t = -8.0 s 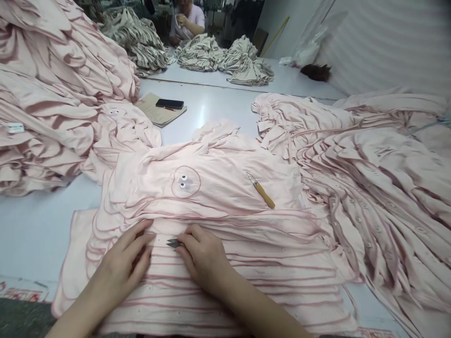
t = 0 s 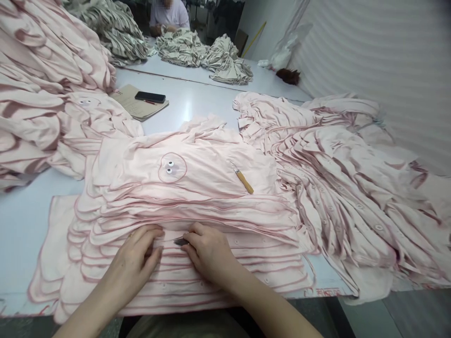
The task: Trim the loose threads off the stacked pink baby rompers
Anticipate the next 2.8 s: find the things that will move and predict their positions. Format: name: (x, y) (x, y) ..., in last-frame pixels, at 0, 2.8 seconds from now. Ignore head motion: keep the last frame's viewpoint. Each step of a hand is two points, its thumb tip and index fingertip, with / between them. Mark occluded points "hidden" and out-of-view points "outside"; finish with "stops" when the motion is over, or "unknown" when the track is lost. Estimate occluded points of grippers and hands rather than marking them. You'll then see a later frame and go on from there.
small thread snips: (181, 241) (232, 252)
left hand: (158, 245)/(163, 235) (128, 241)/(133, 226)
right hand: (185, 246)/(185, 246) (237, 256)/(233, 251)

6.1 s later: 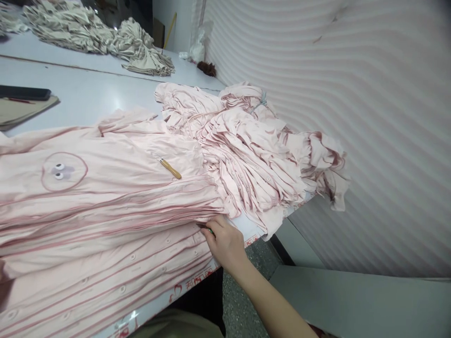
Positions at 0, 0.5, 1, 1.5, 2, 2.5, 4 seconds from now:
small thread snips: (204, 226) (178, 239) (174, 239) (102, 275) (94, 279) (83, 287) (86, 310)
stack of pink baby rompers: (102, 208) (94, 214) (94, 214) (106, 216) (109, 218) (105, 222) (97, 224)
right hand: (204, 229)/(204, 229) (180, 242)/(180, 239) (174, 240)/(173, 240) (109, 276)/(109, 274) (99, 281)/(99, 278) (89, 288)/(87, 287) (92, 312)/(93, 307)

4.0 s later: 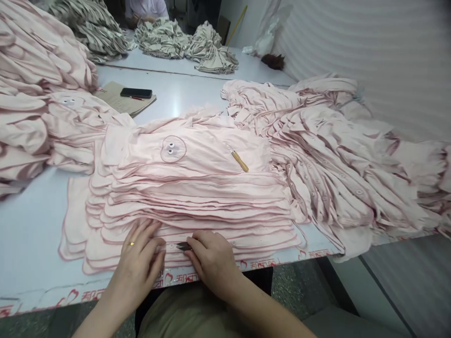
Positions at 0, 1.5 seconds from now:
small thread snips: (184, 246) (245, 245)
left hand: (159, 249)/(164, 243) (203, 224)/(200, 225)
right hand: (187, 249)/(188, 246) (250, 248)/(246, 241)

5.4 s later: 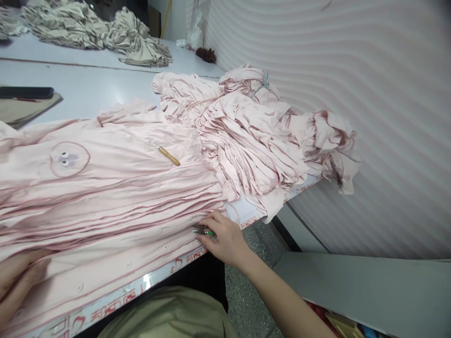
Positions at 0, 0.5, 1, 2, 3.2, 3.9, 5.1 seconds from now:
small thread snips: (204, 231) (213, 267) (174, 244) (92, 287) (31, 313) (163, 255) (204, 205)
stack of pink baby rompers: (106, 199) (103, 199) (100, 199) (106, 207) (99, 212) (97, 210) (95, 209)
right hand: (199, 234)/(198, 225) (205, 274)/(205, 269) (179, 247)/(175, 241) (95, 291)/(96, 286) (39, 317)/(39, 309) (176, 252)/(164, 242) (205, 212)/(193, 213)

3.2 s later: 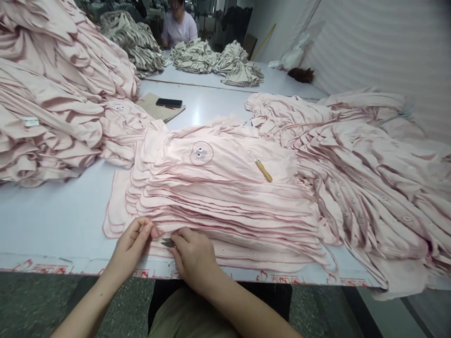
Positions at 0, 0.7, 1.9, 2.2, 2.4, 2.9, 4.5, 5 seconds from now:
small thread snips: (168, 242) (249, 255) (300, 229) (268, 233) (272, 236) (285, 261) (292, 210) (287, 214)
stack of pink baby rompers: (215, 195) (210, 193) (211, 191) (208, 191) (209, 193) (211, 191) (210, 188) (212, 186)
left hand: (153, 223)/(154, 232) (158, 236)/(165, 232) unknown
right hand: (172, 248)/(172, 243) (263, 260)/(251, 244) (300, 238)/(285, 232) (275, 238)/(265, 230) (279, 241)/(268, 230) (290, 268)/(278, 262) (281, 213)/(273, 210) (281, 218)/(280, 213)

